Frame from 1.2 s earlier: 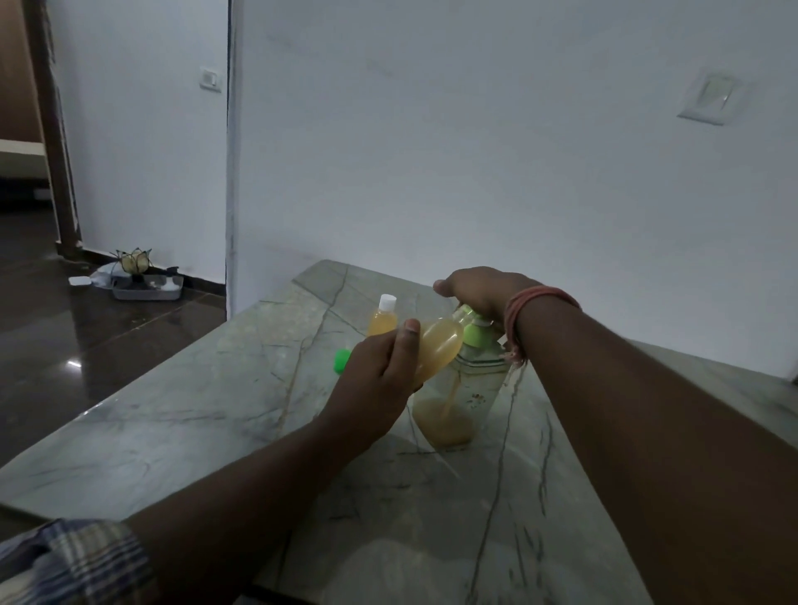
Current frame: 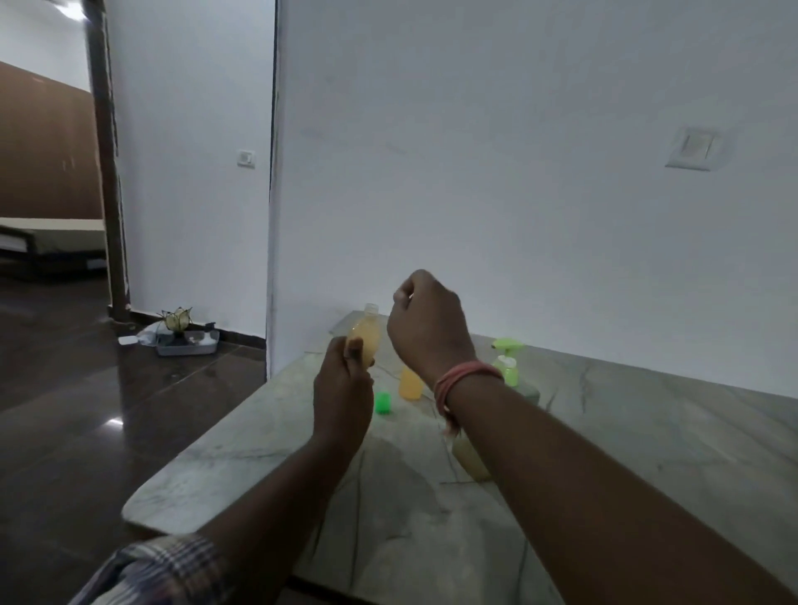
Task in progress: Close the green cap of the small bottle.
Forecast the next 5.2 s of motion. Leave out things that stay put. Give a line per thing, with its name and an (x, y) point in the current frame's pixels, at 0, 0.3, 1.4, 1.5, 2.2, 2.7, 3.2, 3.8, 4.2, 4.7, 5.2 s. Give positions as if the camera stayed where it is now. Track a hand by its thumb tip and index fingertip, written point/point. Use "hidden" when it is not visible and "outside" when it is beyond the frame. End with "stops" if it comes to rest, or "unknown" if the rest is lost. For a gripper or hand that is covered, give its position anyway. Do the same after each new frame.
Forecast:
slim small bottle of yellow liquid: (363, 339) (347, 360) (372, 386) (372, 385) (376, 390) (376, 390) (377, 385) (380, 364) stops
small green cap: (382, 403) (382, 403) (392, 355) (389, 355) (383, 351) (382, 350) (392, 354) (382, 339) stops
left hand: (352, 338)/(367, 348) (340, 357)/(345, 359) (364, 382)/(371, 368) (365, 386)/(371, 367) (367, 382)/(375, 374) (367, 380)/(375, 375) (384, 385)/(379, 375) (390, 368)/(374, 360) (358, 370)/(352, 345) (434, 404)/(423, 383) (500, 405)/(490, 374)
right hand: (402, 289)/(401, 294) (377, 394)/(397, 379) (401, 357)/(385, 334) (397, 358)/(383, 330) (385, 351)/(383, 334) (382, 345)/(383, 341) (378, 350)/(400, 347) (392, 378)/(399, 378) (386, 389)/(389, 390) (464, 447)/(455, 464) (536, 374)/(508, 373)

